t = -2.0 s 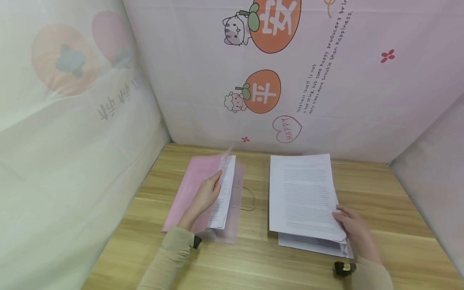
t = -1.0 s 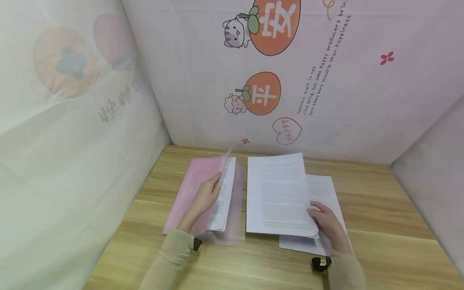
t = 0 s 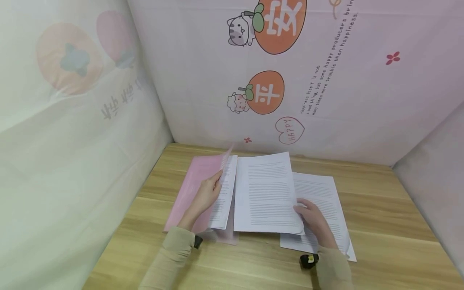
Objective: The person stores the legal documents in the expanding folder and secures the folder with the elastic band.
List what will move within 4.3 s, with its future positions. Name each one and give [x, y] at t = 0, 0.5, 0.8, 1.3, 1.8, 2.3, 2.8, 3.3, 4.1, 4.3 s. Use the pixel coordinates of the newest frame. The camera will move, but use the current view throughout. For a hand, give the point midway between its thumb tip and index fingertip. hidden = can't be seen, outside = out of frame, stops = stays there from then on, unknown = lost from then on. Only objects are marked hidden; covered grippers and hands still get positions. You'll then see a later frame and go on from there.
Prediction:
bundle of white printed documents: [265, 193] [258, 194] [254, 194] [251, 195] [247, 195] [242, 195] [241, 196] [238, 196] stops
right hand: [301, 204] [292, 204] [289, 204] [283, 203] [277, 203] [273, 202] [274, 204] [270, 203] [261, 202] [261, 202]

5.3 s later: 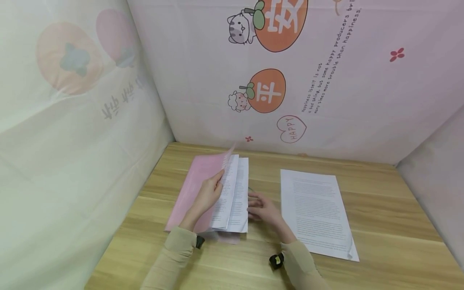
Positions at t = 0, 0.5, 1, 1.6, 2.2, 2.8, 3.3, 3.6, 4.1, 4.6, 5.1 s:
right hand: [252, 202] [248, 202] [244, 202] [240, 202] [238, 202] [245, 202] [263, 199] [282, 197] [310, 198] [330, 203] [346, 210]

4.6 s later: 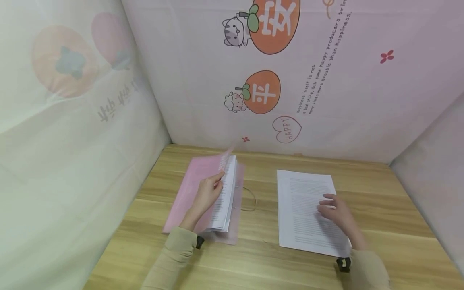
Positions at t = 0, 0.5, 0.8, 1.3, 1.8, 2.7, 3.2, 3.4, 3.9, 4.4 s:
right hand: [325, 202] [340, 209] [343, 211] [345, 213] [341, 215] [339, 218] [338, 218] [338, 218] [340, 218] [344, 215]

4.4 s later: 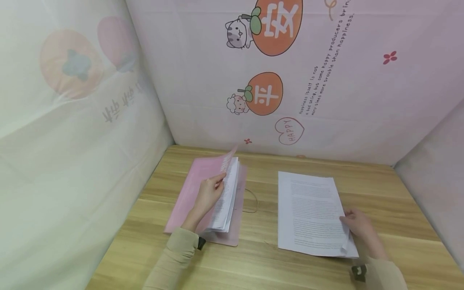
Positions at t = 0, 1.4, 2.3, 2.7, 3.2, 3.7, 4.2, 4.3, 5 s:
bundle of white printed documents: [311, 212] [310, 208] [295, 203] [287, 201] [277, 199] [271, 199] [267, 198] stops
right hand: [348, 216] [347, 215] [329, 211] [321, 209] [311, 206] [305, 205] [300, 203] stops

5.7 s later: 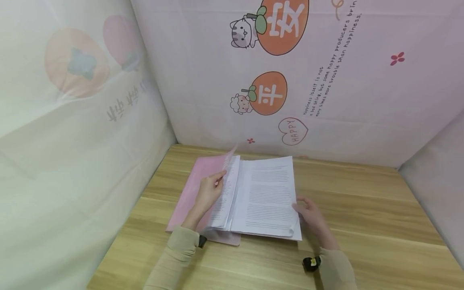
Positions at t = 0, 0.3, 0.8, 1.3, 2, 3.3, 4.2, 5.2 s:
bundle of white printed documents: [265, 197] [261, 199] [257, 202] [256, 202] [256, 200] [255, 199] [255, 200] [255, 195]
right hand: [298, 203] [294, 203] [288, 203] [288, 205] [289, 204] [288, 204] [288, 204] [287, 198]

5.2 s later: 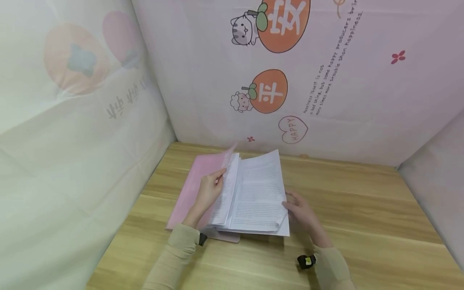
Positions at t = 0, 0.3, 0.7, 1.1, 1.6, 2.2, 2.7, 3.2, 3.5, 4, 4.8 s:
bundle of white printed documents: [254, 193] [251, 193] [249, 194] [251, 194] [245, 194] [240, 194] [240, 197] [238, 194] [239, 194] stops
right hand: [287, 197] [284, 196] [282, 196] [283, 198] [275, 196] [265, 194] [267, 199] [260, 197] [262, 197] [258, 197] [252, 199]

